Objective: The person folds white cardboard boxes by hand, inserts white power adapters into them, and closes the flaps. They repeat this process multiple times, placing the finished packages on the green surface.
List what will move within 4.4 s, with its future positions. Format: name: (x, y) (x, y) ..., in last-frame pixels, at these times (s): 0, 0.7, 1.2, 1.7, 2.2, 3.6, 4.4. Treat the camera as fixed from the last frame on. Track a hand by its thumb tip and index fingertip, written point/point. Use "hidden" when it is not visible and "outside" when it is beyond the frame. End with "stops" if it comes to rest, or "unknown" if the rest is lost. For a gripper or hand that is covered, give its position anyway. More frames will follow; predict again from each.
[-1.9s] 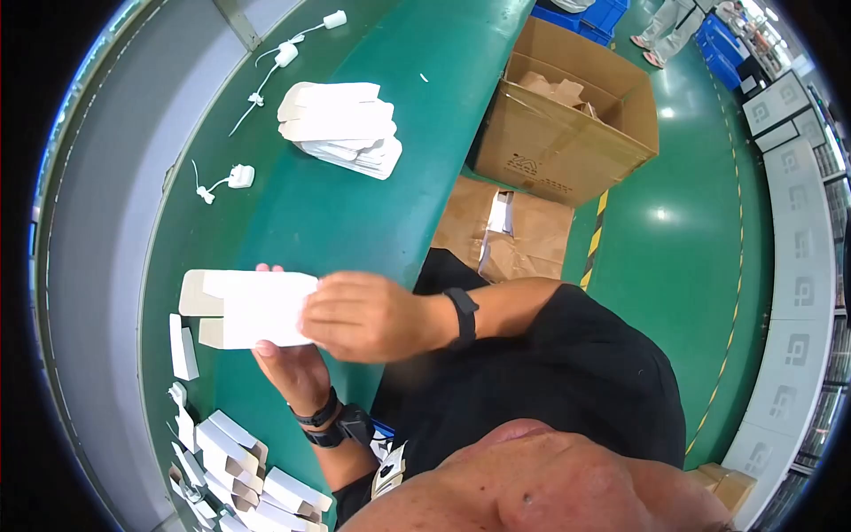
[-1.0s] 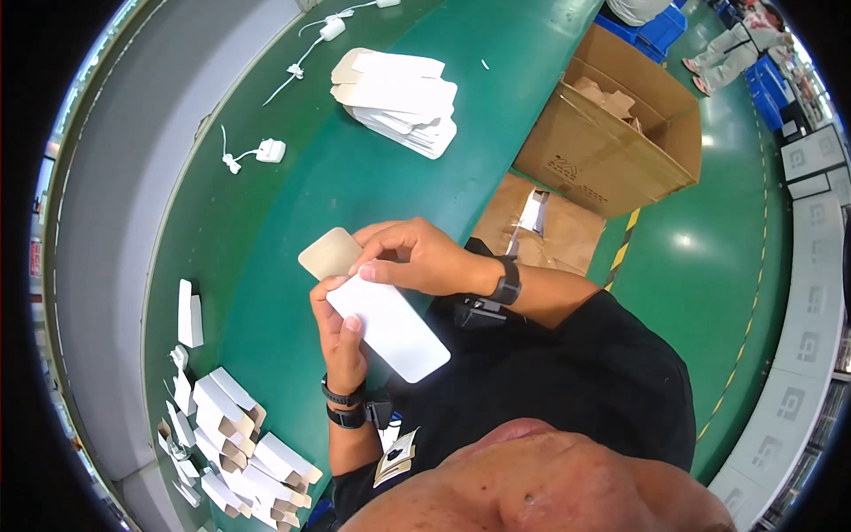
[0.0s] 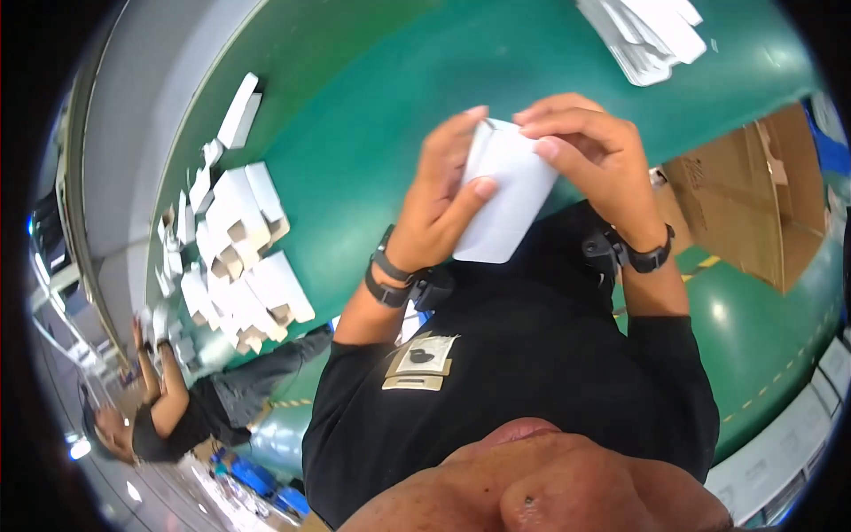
white cardboard box: (505, 189) (473, 172) (194, 260) (202, 236) hidden hidden hidden
white cardboard box: (661, 21) (661, 21) outside outside (416, 76) (513, 189) (514, 185)
left hand: (493, 183)/(467, 107) (447, 169)/(461, 121) (204, 257)/(182, 268) (214, 235)/(190, 244) (407, 228)/(373, 92) (489, 175)/(456, 97) (503, 183)/(469, 101)
right hand: (542, 154)/(529, 137) (515, 126)/(496, 102) (645, 29)/outside (662, 24)/(663, 6) (521, 128)/(514, 105) (540, 157)/(532, 135) (540, 155)/(524, 127)

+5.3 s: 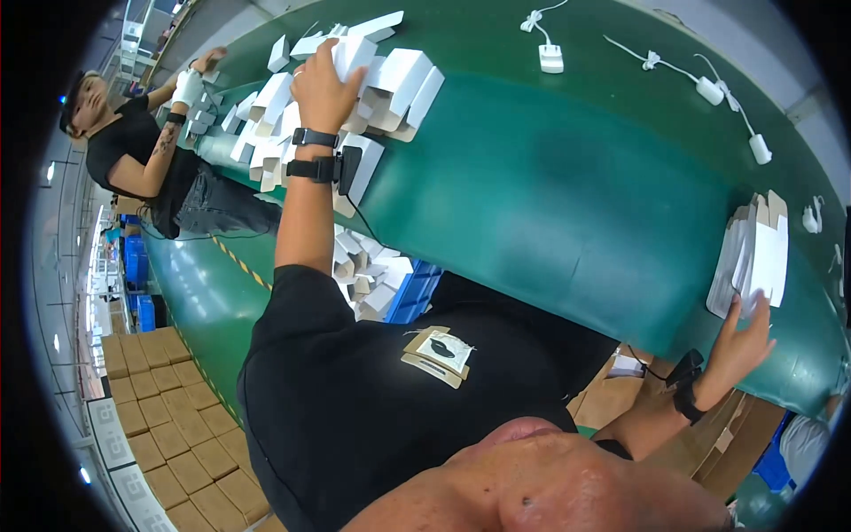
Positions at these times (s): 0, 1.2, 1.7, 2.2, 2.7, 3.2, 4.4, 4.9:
white cardboard box: (769, 255) (636, 249) (603, 321) (612, 312) (627, 327) (624, 308) (366, 58) hidden
white cardboard box: hidden (777, 292) (777, 292) (777, 292) (777, 292) (777, 292) (760, 248) (776, 275)
left hand: (369, 69)/(343, 41) (586, 205)/(624, 186) (543, 303)/(601, 264) (598, 269)/(625, 217) (602, 304)/(636, 244) (610, 284)/(640, 235) (375, 62)/(355, 37) (480, 145)/(489, 109)
right hand: (748, 301)/(770, 295) (578, 306)/(594, 290) (627, 310)/(642, 287) (629, 291)/(638, 264) (651, 303)/(654, 289) (640, 294)/(648, 272) (731, 290)/(747, 278) (739, 309)/(751, 292)

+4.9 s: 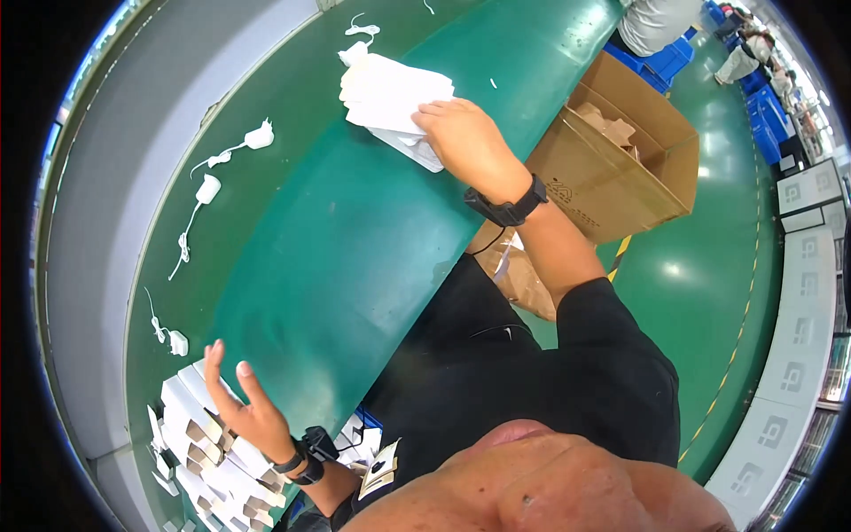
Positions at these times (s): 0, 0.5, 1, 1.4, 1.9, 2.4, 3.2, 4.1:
white cardboard box: (396, 93) (294, 246) (298, 302) (359, 308) (351, 286) (363, 294) (379, 283) (245, 452)
white cardboard box: hidden (409, 85) (409, 85) (409, 85) (409, 85) (409, 85) (409, 85) (381, 106)
left hand: (235, 368)/(214, 351) (292, 328)/(270, 265) (291, 336)/(275, 265) (368, 358)/(360, 273) (336, 307)/(281, 258) (330, 293)/(301, 257) (368, 278)/(352, 241) (265, 450)/(238, 460)
right hand: (436, 134)/(422, 119) (374, 253)/(359, 240) (350, 331)/(330, 312) (382, 295)/(376, 268) (367, 281)/(341, 234) (359, 269)/(345, 256) (382, 245)/(369, 240) (389, 134)/(384, 95)

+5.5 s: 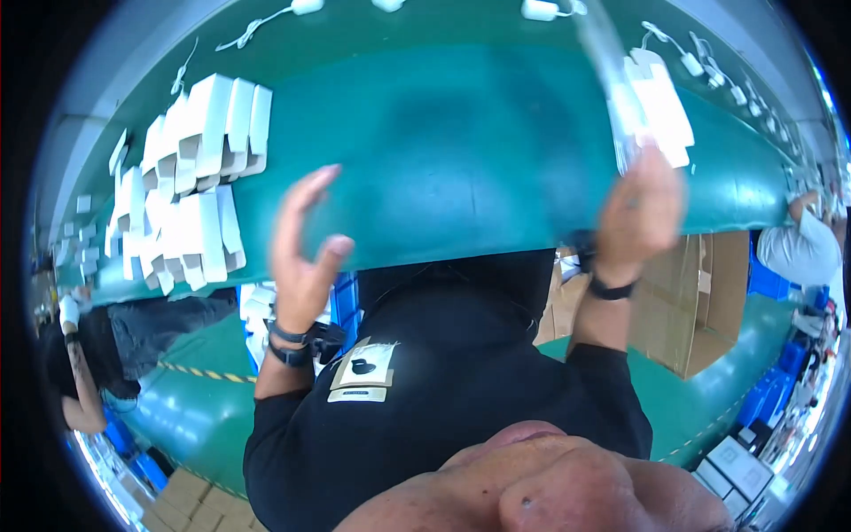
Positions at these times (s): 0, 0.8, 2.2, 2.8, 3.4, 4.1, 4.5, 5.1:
white cardboard box: (614, 80) (479, 193) (482, 239) (257, 205) (244, 208) (253, 215) stops
white cardboard box: (661, 106) (661, 106) (661, 106) (670, 114) (674, 112) (445, 140) (446, 228) (458, 234)
left hand: (353, 241)/(319, 172) (460, 194)/(465, 136) (481, 207)/(493, 164) (276, 219)/(256, 195) (266, 222)/(222, 209) (443, 221)/(461, 122) (413, 256)/(457, 185) (450, 220)/(463, 171)
right hand: (640, 159)/(645, 145) (516, 198)/(528, 159) (521, 207)/(512, 185) (666, 137)/(695, 118) (670, 149)/(689, 134) (524, 225)/(538, 213) (518, 242)/(526, 216) (513, 228)/(516, 188)

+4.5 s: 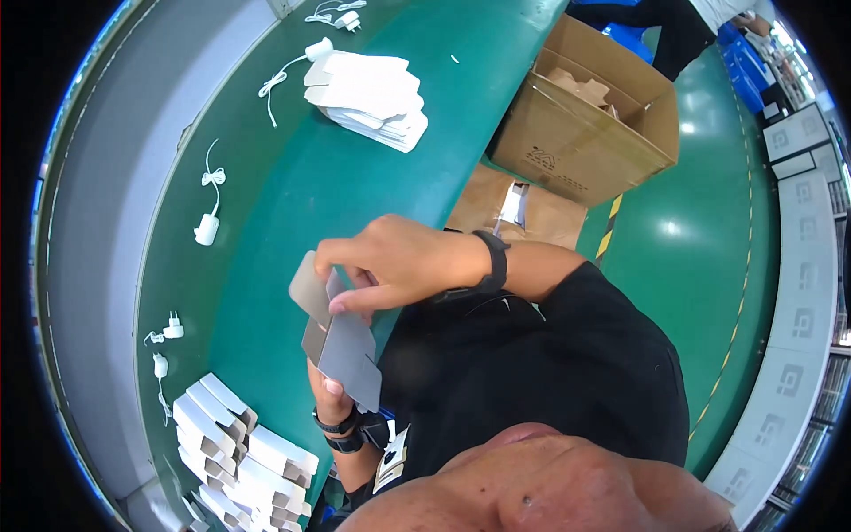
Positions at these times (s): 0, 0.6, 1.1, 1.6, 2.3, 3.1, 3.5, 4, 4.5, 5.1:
white cardboard box: (340, 339) (353, 332) (353, 326) (355, 318) (322, 349) (265, 448) (266, 458) stops
white cardboard box: (362, 82) (362, 82) (362, 82) (362, 82) (362, 82) (361, 71) (343, 92) (331, 309) (369, 314) (367, 328)
left hand: (322, 383)/(317, 312) (322, 340)/(309, 302) (326, 323)/(278, 303) (333, 321)/(294, 297) (319, 384)/(291, 357) (280, 440)/(255, 450) (336, 388)/(301, 381) (330, 361)/(301, 284) (353, 316)/(317, 278) (328, 324)/(300, 302)
right hand: (347, 309)/(337, 289) (345, 302)/(322, 281) (334, 299)/(328, 297) (340, 289)/(326, 284) (312, 290)/(294, 283) (387, 100)/(384, 75) (389, 102)/(386, 93) (414, 347)/(396, 332) (389, 295)/(372, 279) (353, 301)/(339, 285)

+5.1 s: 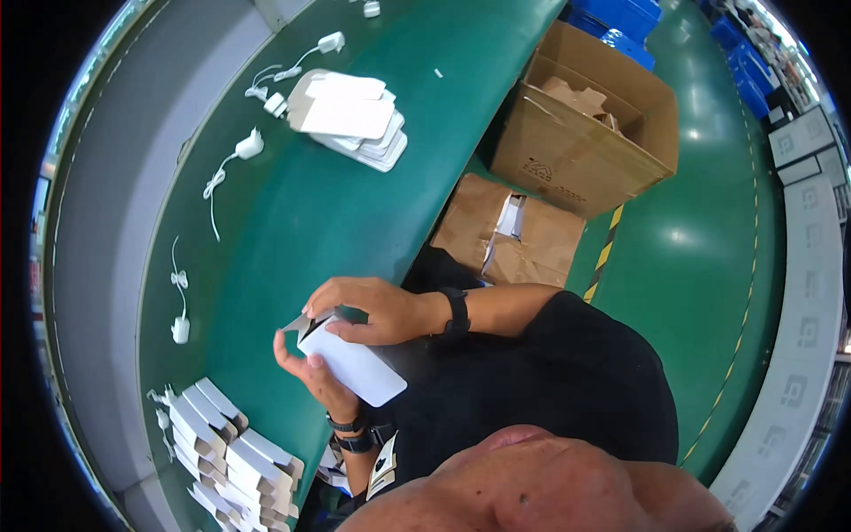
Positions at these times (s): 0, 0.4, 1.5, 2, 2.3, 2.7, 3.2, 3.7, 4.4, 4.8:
white cardboard box: (348, 359) (341, 377) (335, 386) (337, 393) (333, 404) (315, 434) (234, 504) (226, 513) hidden hidden
white cardboard box: (340, 105) (340, 105) (340, 105) (340, 105) (340, 105) (340, 105) (331, 111) (352, 85) (361, 73) (347, 96)
left hand: (309, 355)/(284, 328) (336, 378)/(271, 359) (312, 389)/(279, 369) (312, 393)/(292, 375) (305, 408)/(282, 384) (301, 448)/(292, 415) (241, 499)/(236, 512) outside/(228, 520) (241, 457)/(236, 422) (311, 367)/(332, 333)
right hand: (332, 336)/(318, 320) (328, 346)/(316, 343) (315, 366)/(293, 353) (316, 374)/(298, 364) (306, 385)/(291, 378) (290, 409)/(277, 410) (335, 137)/(338, 110) (364, 115)/(362, 87) (383, 98)/(383, 80) (377, 115)/(368, 108)

